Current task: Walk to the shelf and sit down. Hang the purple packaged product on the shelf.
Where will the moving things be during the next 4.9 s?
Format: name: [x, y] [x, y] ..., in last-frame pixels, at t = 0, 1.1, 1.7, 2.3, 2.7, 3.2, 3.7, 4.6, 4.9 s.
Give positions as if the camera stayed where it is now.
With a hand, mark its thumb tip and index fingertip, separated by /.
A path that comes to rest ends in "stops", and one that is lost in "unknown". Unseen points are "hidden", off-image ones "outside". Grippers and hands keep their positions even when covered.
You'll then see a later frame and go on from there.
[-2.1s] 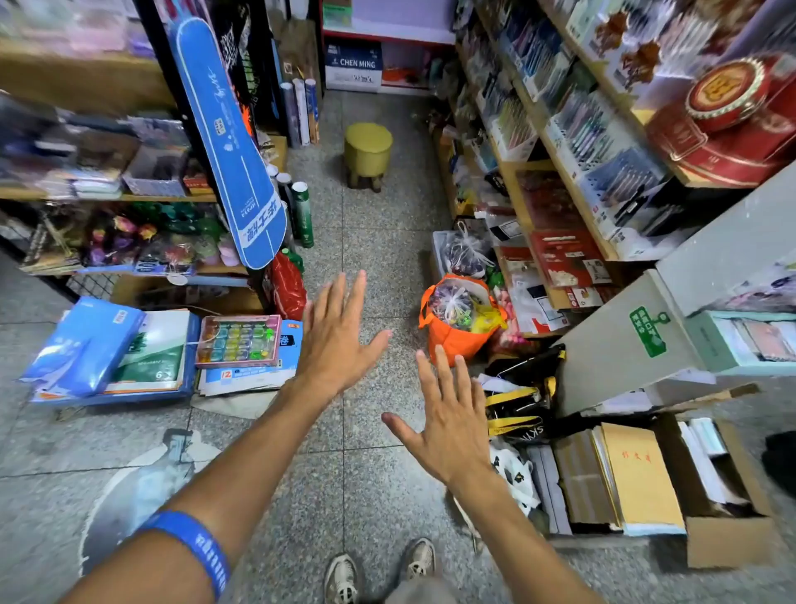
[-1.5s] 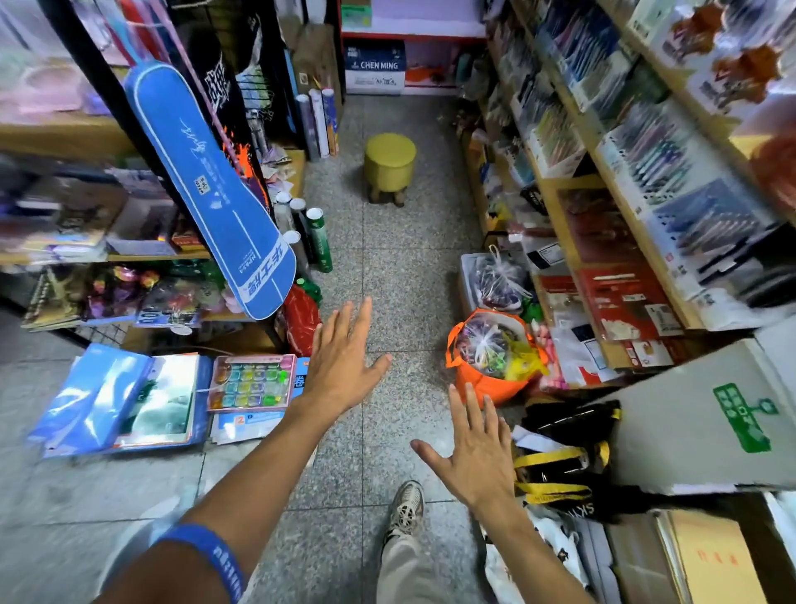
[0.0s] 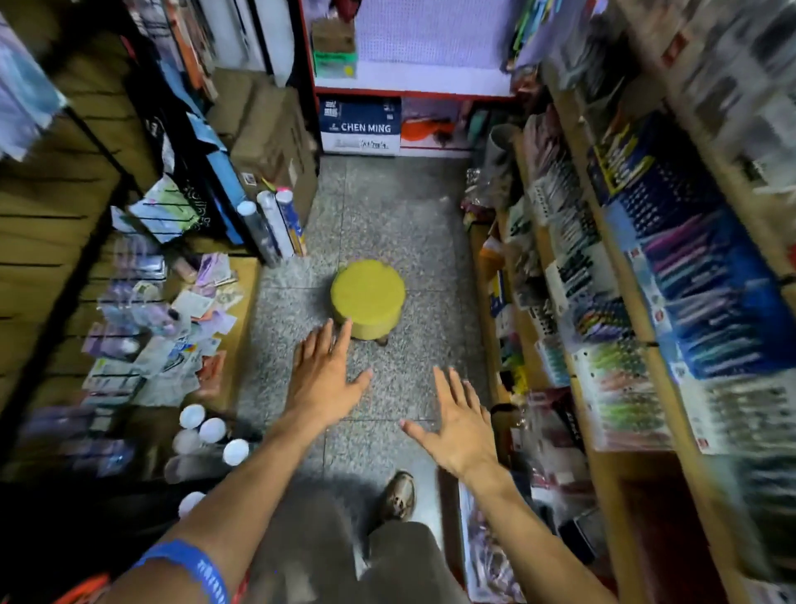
left hand: [374, 358]/[345, 306] [264, 113]/[233, 120] [207, 109]/[163, 133] [148, 200]/[113, 231] [183, 238]/[155, 265] [208, 290]/[183, 308] [229, 280]/[204, 297] [228, 287]/[206, 299] [221, 292]/[198, 302]
right hand: [404, 408]/[441, 354] [303, 113]/[312, 108] [288, 121]/[267, 121] [215, 175]/[203, 174] [223, 213]/[209, 208] [255, 281]/[242, 276] [277, 286]/[258, 274] [237, 284]/[225, 268] [231, 286]/[207, 270]

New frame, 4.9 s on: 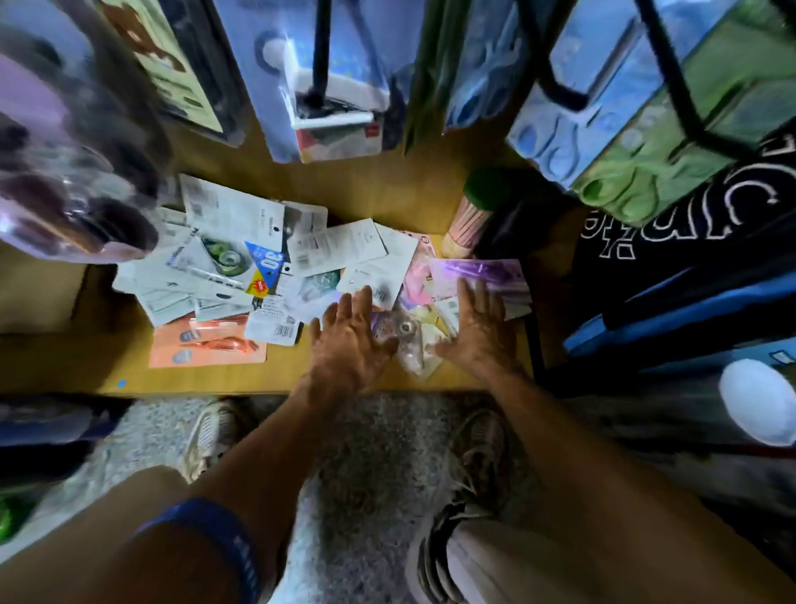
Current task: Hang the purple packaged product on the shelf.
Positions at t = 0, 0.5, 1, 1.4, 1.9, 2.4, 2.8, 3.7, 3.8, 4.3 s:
purple correction tape on pink card: [479, 275] [473, 280] [419, 294] [329, 379] [354, 488] [381, 477] [379, 419] [409, 446] [464, 451] hidden
purple correction tape on pink card: hidden hidden hidden [444, 303] [489, 386] [513, 387] [590, 290] [641, 399] [764, 382] hidden
yellow correction tape pack: [410, 339] [407, 342] hidden hidden hidden hidden hidden [272, 370] [271, 356] hidden
left hand: [397, 331]/[363, 279] [395, 358]/[374, 309] [364, 321]/[366, 326] [347, 327]/[361, 318] [402, 517]/[415, 364] [437, 509]/[412, 342] [406, 417]/[356, 324] unknown
right hand: [432, 344]/[466, 277] [467, 311]/[463, 267] [442, 370]/[421, 313] [448, 425]/[362, 395] outside/[483, 483] [488, 406]/[511, 356] [537, 404]/[579, 402] [599, 433]/[582, 343] [742, 429]/[687, 317] unknown

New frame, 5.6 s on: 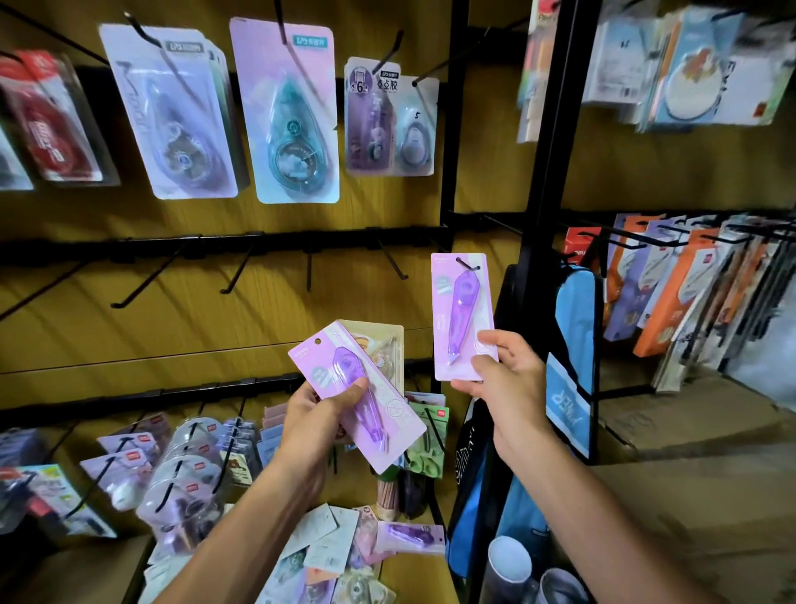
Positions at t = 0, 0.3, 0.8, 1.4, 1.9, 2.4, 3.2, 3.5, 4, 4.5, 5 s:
purple correction tape on pink card: [357, 396] [348, 370] [323, 370] [421, 374] [477, 329] [460, 319] [407, 270] stops
purple correction tape on pink card: [463, 316] [433, 280] [418, 269] [418, 269] [418, 269] [418, 269] hidden hidden hidden hidden hidden
yellow correction tape pack: [379, 349] [374, 340] [358, 347] [357, 367] [359, 371] [355, 363] [352, 368] [376, 375] [407, 364] [421, 334] [422, 319]
left hand: [365, 384]/[359, 376] [354, 361]/[349, 353] [338, 360]/[330, 356] [353, 378]/[347, 367] [357, 380]/[353, 370] [354, 373]/[351, 359] [333, 360]/[325, 357] [345, 390]/[327, 377] [349, 377]/[320, 349] [339, 350]/[321, 315] [346, 407]/[309, 342]
right hand: [479, 361]/[480, 334] [432, 304]/[445, 289] [392, 352]/[398, 331] [428, 395]/[423, 387] [486, 353]/[475, 354] [472, 355]/[481, 356] [406, 310]/[416, 317] [386, 355]/[387, 347] [417, 378]/[418, 361] [443, 373]/[441, 369] [432, 355]/[429, 354]

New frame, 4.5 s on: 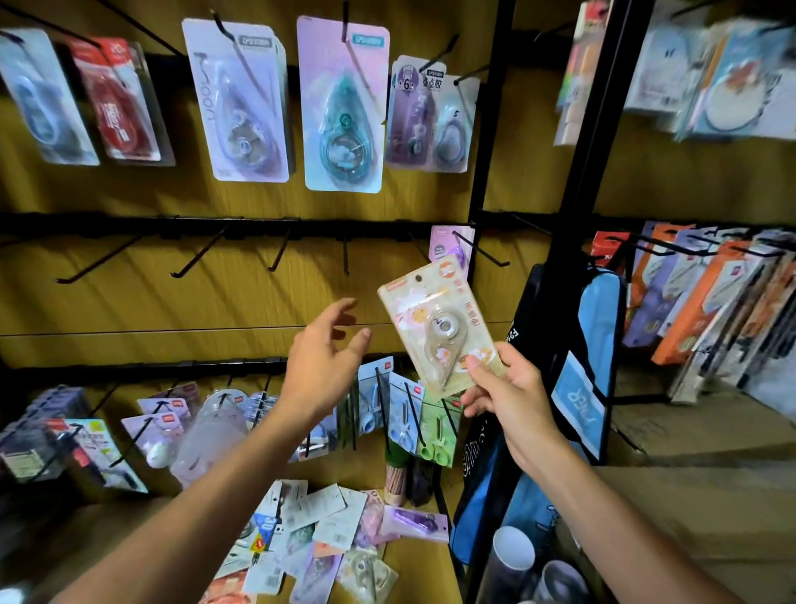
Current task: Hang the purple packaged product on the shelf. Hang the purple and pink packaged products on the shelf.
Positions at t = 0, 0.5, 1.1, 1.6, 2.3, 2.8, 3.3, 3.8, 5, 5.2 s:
yellow correction tape pack: [440, 328] [442, 313] [414, 265] [408, 260] stops
lavender correction tape pack: [316, 578] [316, 578] [316, 578] [316, 578] [316, 578] [324, 568] [325, 596] [326, 598] outside outside
yellow correction tape pack: [366, 577] [366, 577] [366, 577] [366, 577] [366, 577] [361, 569] [363, 599] [358, 586] outside outside
pink correction tape pack: [371, 519] [371, 519] [371, 519] [371, 519] [371, 519] [371, 519] [371, 519] [371, 519] [374, 533] [375, 579]
left hand: [371, 331]/[355, 297] [372, 386]/[340, 324] [333, 375]/[317, 319] [331, 448]/[314, 392] [316, 539]/[281, 495] [337, 591]/[318, 556] outside outside outside outside
right hand: [467, 360]/[465, 357] [457, 343]/[454, 342] [410, 290]/[410, 295] [415, 405]/[431, 384] outside/[388, 546] outside/[372, 561] outside outside/[362, 594] [371, 567]/[373, 567] outside

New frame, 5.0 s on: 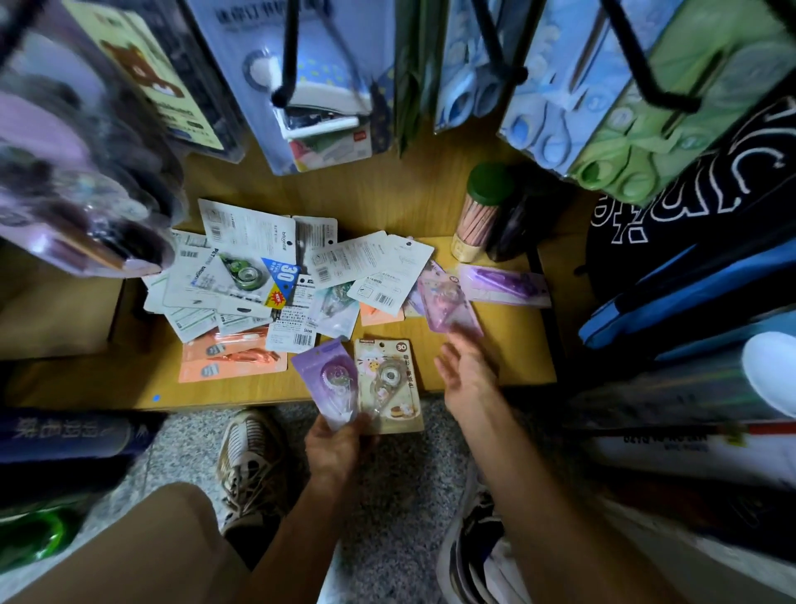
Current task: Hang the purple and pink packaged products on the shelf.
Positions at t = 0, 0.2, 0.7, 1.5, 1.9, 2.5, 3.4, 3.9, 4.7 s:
lavender correction tape pack: [330, 381] [329, 387] [309, 396] hidden hidden hidden hidden hidden hidden
pink correction tape pack: [445, 300] [449, 357] [460, 402] hidden hidden hidden hidden hidden hidden
left hand: [369, 418]/[355, 405] [369, 425]/[358, 415] [376, 446]/[366, 437] unknown
right hand: [441, 342]/[443, 340] [434, 402]/[436, 399] [437, 495]/[442, 487] unknown

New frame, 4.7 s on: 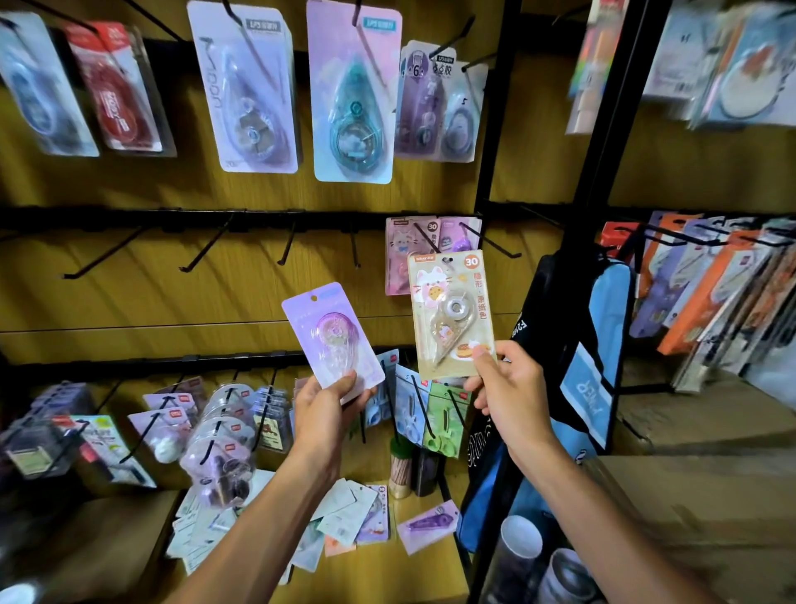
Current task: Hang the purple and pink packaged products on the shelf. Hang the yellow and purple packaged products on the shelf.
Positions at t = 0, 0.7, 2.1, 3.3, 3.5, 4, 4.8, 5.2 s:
lavender correction tape pack: [332, 341] [319, 327] [360, 317] [344, 260] [344, 260] hidden hidden hidden
yellow correction tape pack: [451, 313] [415, 262] [414, 258] [414, 258] [414, 258] hidden hidden hidden
white-backed correction tape pack: [336, 498] [336, 498] [336, 498] [336, 498] [336, 498] [336, 498] [320, 504] [327, 499]
left hand: [353, 373]/[353, 359] [329, 364]/[329, 345] [318, 398]/[290, 351] [264, 460]/[247, 438] [292, 541]/[276, 516] [319, 561]/[308, 539] [335, 539]/[332, 506] [322, 506]/[321, 513]
right hand: [478, 344]/[472, 359] [424, 287]/[422, 298] [404, 341]/[399, 352] [392, 430]/[402, 409] [384, 539]/[393, 507] [377, 571]/[389, 542] [361, 543]/[360, 535] [372, 550]/[389, 526]

